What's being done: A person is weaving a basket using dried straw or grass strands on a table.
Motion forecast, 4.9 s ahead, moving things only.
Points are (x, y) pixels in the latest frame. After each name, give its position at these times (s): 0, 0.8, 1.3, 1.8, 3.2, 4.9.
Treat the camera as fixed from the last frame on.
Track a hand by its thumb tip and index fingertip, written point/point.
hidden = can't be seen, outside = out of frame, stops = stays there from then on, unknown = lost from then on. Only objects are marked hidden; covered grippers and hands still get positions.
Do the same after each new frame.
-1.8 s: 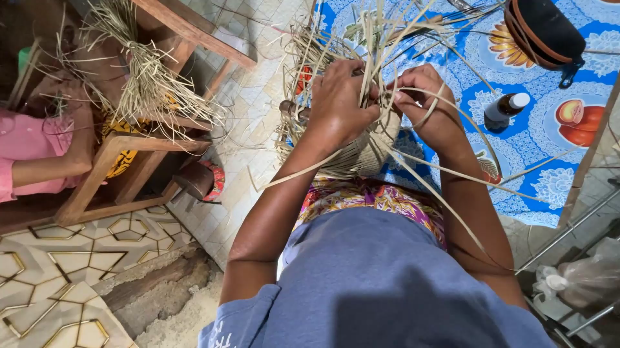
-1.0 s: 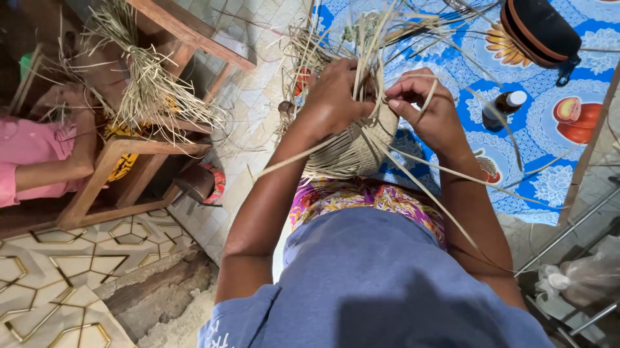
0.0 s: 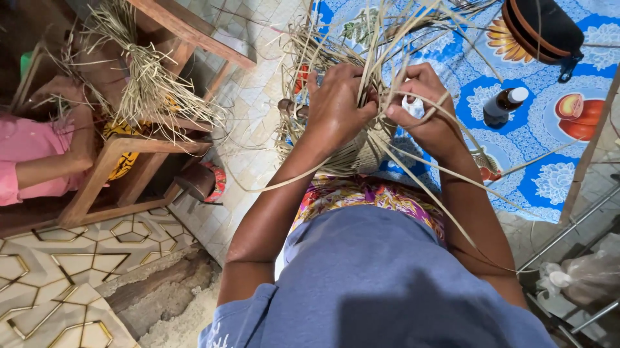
partly woven straw basket on a wooden mold: (355, 130) (352, 130) (355, 132) (355, 132) (343, 129) (355, 114)
left hand: (376, 103)/(373, 107) (378, 103)/(371, 103) (382, 106)/(373, 105) (382, 107)/(370, 103) (395, 109)/(386, 93) outside
right hand: (385, 106)/(387, 104) (386, 126)/(389, 122) (389, 101)/(392, 90) (393, 102)/(398, 102) (362, 156)/(368, 111) (492, 220)/(527, 213)

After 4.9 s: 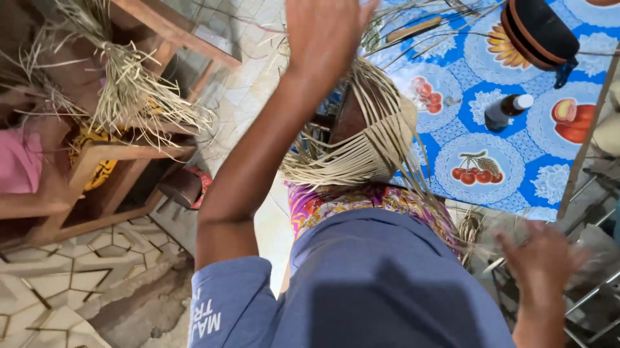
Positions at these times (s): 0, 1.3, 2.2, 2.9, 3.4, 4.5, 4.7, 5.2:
partly woven straw basket on a wooden mold: (366, 126) (362, 127) (367, 144) (369, 129) (367, 127) (354, 134) (351, 134) (351, 129)
left hand: outside/(343, 10) (416, 188)/(426, 149) (408, 127)/(390, 115) (333, 135)/(337, 128) (328, 147)/(331, 133) (322, 147)/(328, 145) stops
right hand: (496, 229)/(528, 221) (404, 114)/(411, 115) (292, 127)/(274, 91) (384, 170)/(405, 111) (381, 168)/(402, 111) (374, 182)/(399, 121) (366, 170)/(372, 116) (376, 130)/(383, 111)

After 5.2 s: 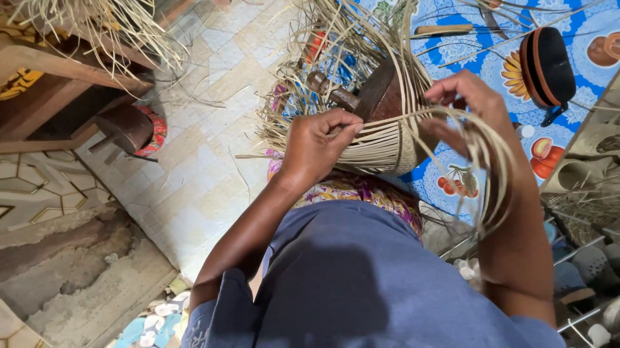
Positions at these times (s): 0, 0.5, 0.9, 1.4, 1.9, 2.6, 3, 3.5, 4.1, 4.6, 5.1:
partly woven straw basket on a wooden mold: (393, 114) (389, 115) (387, 116) (388, 115) (392, 117) (395, 120) (398, 123) (402, 129) (397, 123) stops
left hand: (361, 125)/(364, 125) (355, 126)/(364, 121) (357, 126)/(364, 122) (354, 125)/(364, 121) (354, 123)/(364, 122) (354, 128)/(359, 128) (345, 115)/(344, 110) (408, 117)/(398, 102) (398, 120)/(400, 64) (398, 122)/(399, 67) (397, 122)/(405, 102)
right hand: (420, 122)/(429, 102) (405, 121)/(424, 109) (403, 122)/(425, 108) (402, 147)/(426, 109) (411, 117)/(432, 105) (419, 118)/(414, 117) (424, 121)/(418, 121) (430, 124)/(421, 125) (412, 136)/(416, 128) (408, 94)/(412, 98) (408, 109)/(416, 105)

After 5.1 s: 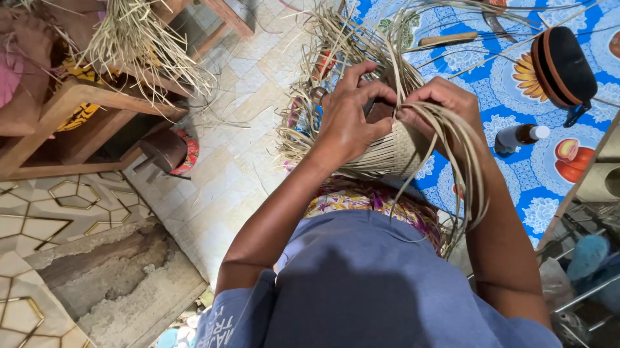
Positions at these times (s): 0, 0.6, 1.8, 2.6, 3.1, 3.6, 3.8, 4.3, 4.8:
left hand: (390, 126)/(394, 106) (394, 124)/(394, 115) (404, 120)/(402, 96) (411, 117)/(397, 80) (399, 120)/(397, 60) (403, 114)/(405, 84) (404, 118)/(409, 113) (400, 119)/(408, 108) (399, 119)/(412, 95)
right hand: (397, 112)/(405, 108) (398, 134)/(399, 137) (411, 115)/(425, 99) (415, 110)/(415, 117) (465, 100)/(474, 69) (412, 106)/(436, 115) (413, 112)/(410, 103) (425, 115)/(425, 121) (432, 98)/(433, 88)

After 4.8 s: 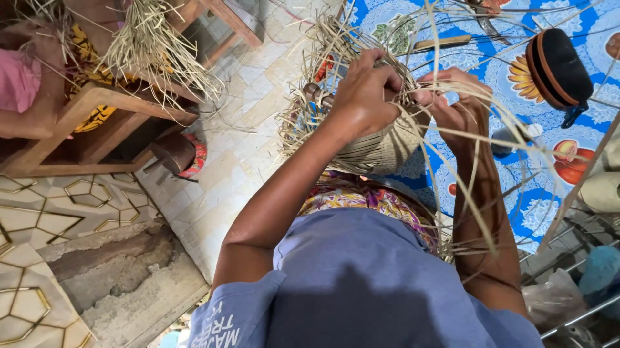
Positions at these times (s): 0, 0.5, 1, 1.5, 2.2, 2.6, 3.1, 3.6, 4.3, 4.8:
left hand: (386, 114)/(398, 91) (390, 111)/(397, 107) (394, 113)/(395, 110) (406, 113)/(376, 52) (394, 115)/(403, 108) (395, 113)/(399, 109) (410, 110)/(384, 58) (399, 112)/(405, 107) (412, 112)/(390, 54) (409, 104)/(406, 106)
right hand: (415, 92)/(418, 84) (403, 118)/(413, 112) (405, 120)/(403, 114) (414, 97)/(404, 98) (415, 105)/(416, 101) (410, 125)/(409, 115) (433, 79)/(437, 102) (414, 104)/(431, 96) (416, 86)/(418, 87) (437, 107)/(424, 94)

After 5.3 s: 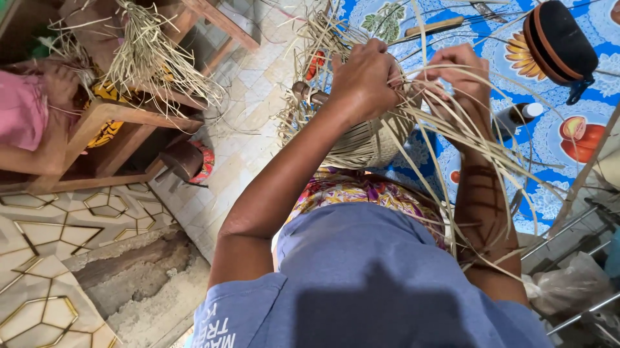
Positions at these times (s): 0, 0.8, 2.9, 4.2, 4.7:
left hand: (392, 98)/(391, 90) (391, 101)/(399, 82) outside (402, 164)/(420, 123) (410, 167)/(425, 127)
right hand: (410, 81)/(417, 78) (407, 89)/(412, 88) (470, 224)/(485, 248) (408, 90)/(413, 100) (417, 86)/(422, 91)

